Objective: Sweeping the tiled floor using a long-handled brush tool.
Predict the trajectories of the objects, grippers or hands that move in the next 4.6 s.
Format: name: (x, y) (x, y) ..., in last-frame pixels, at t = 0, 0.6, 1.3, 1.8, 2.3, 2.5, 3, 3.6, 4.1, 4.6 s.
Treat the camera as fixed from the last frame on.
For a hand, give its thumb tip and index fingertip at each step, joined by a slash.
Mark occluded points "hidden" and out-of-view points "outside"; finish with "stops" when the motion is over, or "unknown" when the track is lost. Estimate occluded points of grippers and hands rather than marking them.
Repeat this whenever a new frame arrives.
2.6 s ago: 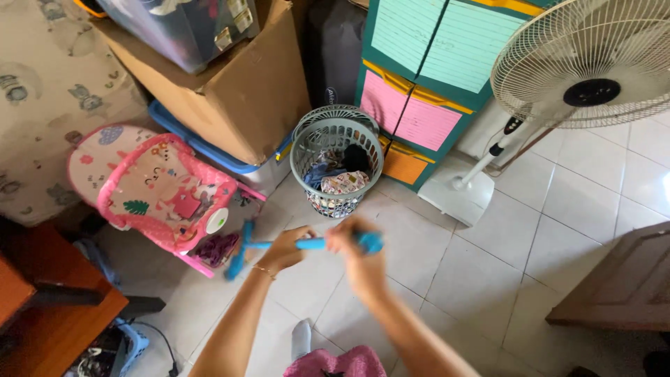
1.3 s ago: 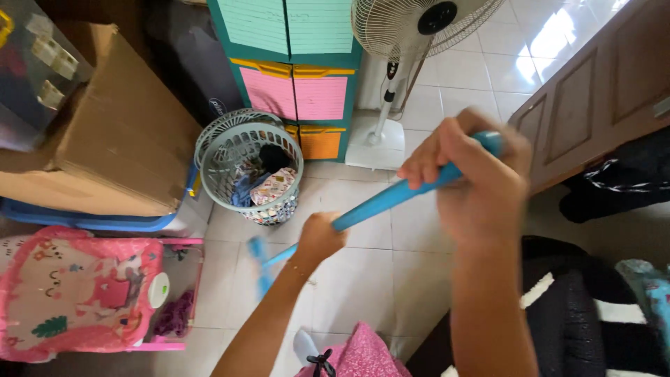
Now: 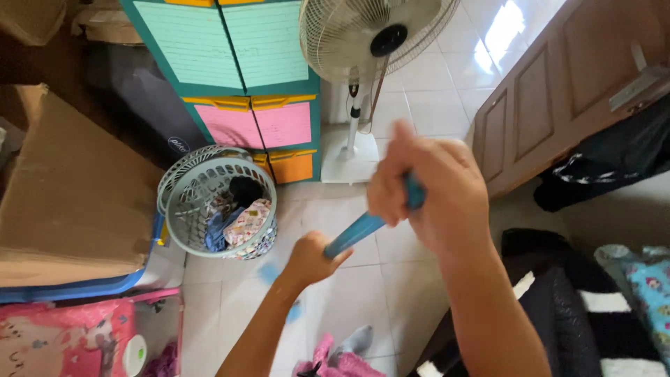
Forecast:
blue long-handled broom: (327, 252) (304, 243) (361, 203) (342, 220) (386, 208) (389, 203) (409, 162) (350, 163) (402, 179) (454, 201)
left hand: (351, 252)/(333, 256) (319, 247)/(308, 253) (371, 202)/(376, 204) (353, 232)/(343, 233) (404, 225)/(404, 217) (399, 213)/(399, 212) (408, 188)/(420, 184) (354, 183)/(343, 183) (394, 196)/(405, 193) (435, 221)/(443, 207)
right hand: (397, 142)/(388, 192) (363, 149)/(368, 185) (302, 203)/(323, 216) (433, 153)/(443, 180) (414, 175)/(432, 196) (407, 169)/(424, 188) (449, 129)/(462, 150) (402, 115)/(410, 138) (382, 167)/(399, 183) (464, 210)/(500, 231)

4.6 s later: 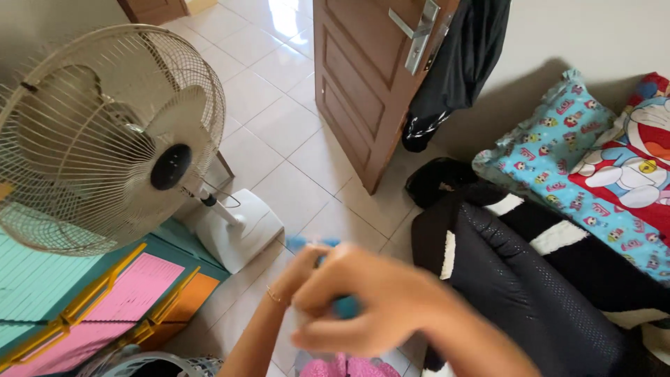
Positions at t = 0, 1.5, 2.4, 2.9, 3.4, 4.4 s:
blue long-handled broom: (322, 267) (326, 225) (330, 239) (327, 232) (344, 179) (354, 145)
left hand: (334, 269)/(331, 251) (325, 228)/(326, 225) (341, 228)/(342, 225) (339, 229)/(331, 231) (371, 175)/(358, 189) (376, 154)/(373, 149)
right hand: (304, 340)/(354, 322) (313, 288)/(341, 282) (316, 236)/(341, 248) (320, 283)/(338, 279) (380, 101)/(382, 129) (362, 119)/(375, 125)

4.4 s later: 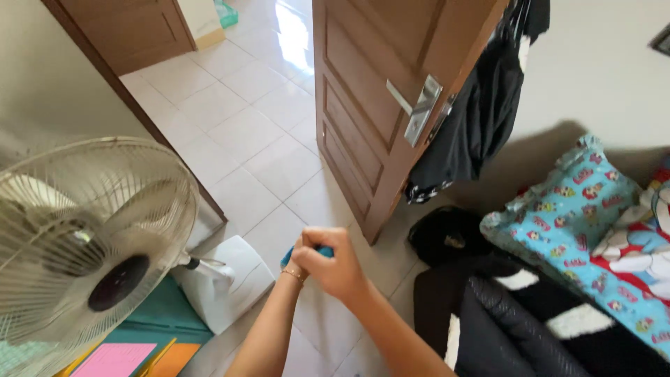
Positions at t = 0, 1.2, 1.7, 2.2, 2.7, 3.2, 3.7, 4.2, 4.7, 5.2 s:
blue long-handled broom: (306, 254) (357, 143) (336, 124) (332, 126) (333, 102) (349, 92) (324, 120) (317, 95) (357, 74) (340, 89)
left hand: (341, 248)/(338, 241) (371, 164)/(356, 171) (348, 146)/(348, 137) (336, 152)/(337, 151) (338, 119)/(338, 121) (360, 113)/(355, 121) (326, 143)/(326, 144) (325, 102)/(324, 99) (366, 87)/(355, 102) (346, 112)/(343, 114)
right hand: (298, 253)/(314, 259) (350, 56)/(364, 79) (326, 70)/(341, 82) (334, 91)/(344, 98) (333, 84)/(336, 90) (342, 11)/(353, 23) (320, 103)/(327, 106) (313, 66)/(313, 61) outside (354, 42)/(351, 41)

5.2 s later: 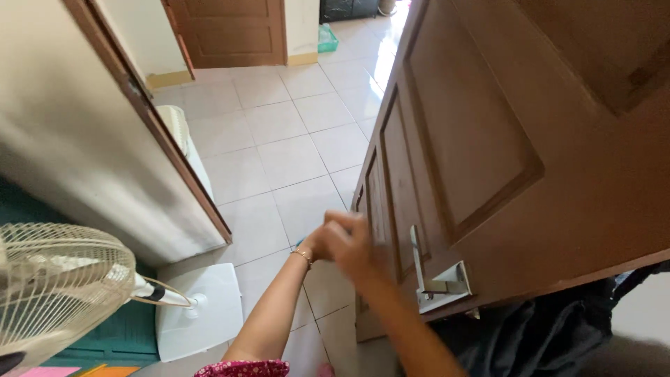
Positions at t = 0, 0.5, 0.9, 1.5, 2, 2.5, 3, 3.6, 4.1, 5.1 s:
blue long-handled broom: (322, 241) (327, 244) (311, 212) (258, 187) (266, 150) (292, 144) (325, 135) (326, 110) (317, 109) (326, 114)
left hand: (341, 246)/(336, 248) (329, 243)/(332, 247) (340, 227)/(318, 233) (288, 202)/(286, 199) (292, 167)/(290, 169) (315, 164)/(302, 168) (337, 156)/(337, 151) (334, 126)/(330, 129) (329, 132)/(316, 135) (335, 130)/(334, 134)
right hand: (332, 224)/(331, 218) (311, 277)/(317, 278) (328, 117)/(329, 136) (247, 168)/(251, 173) (259, 126)/(260, 127) (291, 85)/(295, 97) (326, 100)/(328, 105) (311, 97)/(315, 99) (343, 42)/(343, 50) (321, 91)/(324, 92)

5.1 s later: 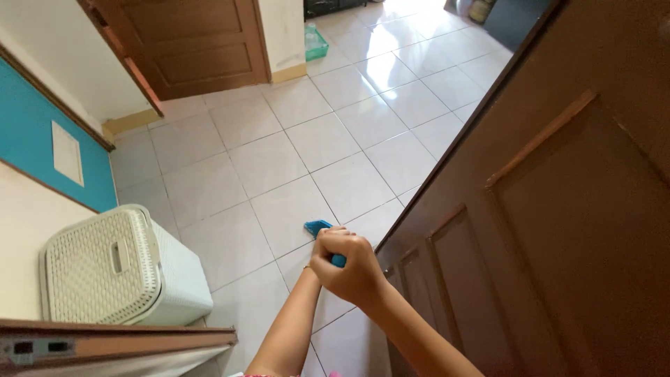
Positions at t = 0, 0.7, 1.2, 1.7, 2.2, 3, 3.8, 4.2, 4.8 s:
blue long-handled broom: (329, 242) (311, 209) (271, 187) (285, 192) (283, 131) (308, 124) (272, 123) (252, 111) (230, 90)
left hand: (343, 231)/(343, 239) (333, 214)/(329, 206) (297, 202)/(300, 199) (313, 198)/(313, 198) (308, 149)/(307, 142) (338, 145)/(335, 138) (282, 148)/(285, 144) (275, 137)/(278, 132) (250, 100)/(261, 106)
right hand: (320, 256)/(329, 262) (371, 143)/(372, 161) (299, 136)/(299, 147) (215, 207)/(226, 202) (332, 50)/(334, 68) (291, 95)/(301, 102) (302, 55)/(307, 65) (269, 54)/(276, 59) (191, 75)/(200, 77)

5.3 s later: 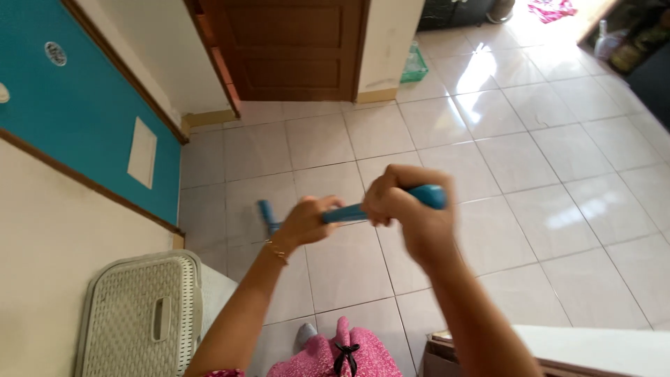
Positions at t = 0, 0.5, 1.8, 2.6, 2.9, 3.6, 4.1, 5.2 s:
blue long-handled broom: (319, 218) (274, 236) (275, 209) (354, 206) (357, 196) (247, 212) (357, 175) (245, 195)
left hand: (339, 222)/(342, 209) (279, 241)/(278, 246) (283, 213)/(281, 220) (372, 208)/(373, 205) (378, 198)/(371, 203) (259, 217)/(255, 226) (384, 182)/(377, 178) (254, 204)/(253, 206)
right hand: (386, 196)/(385, 213) (317, 222)/(314, 232) (338, 170)/(337, 182) (306, 196)/(318, 202) (296, 192)/(309, 195) (280, 182)/(280, 193) (350, 120)/(352, 136) (284, 160)/(285, 171)

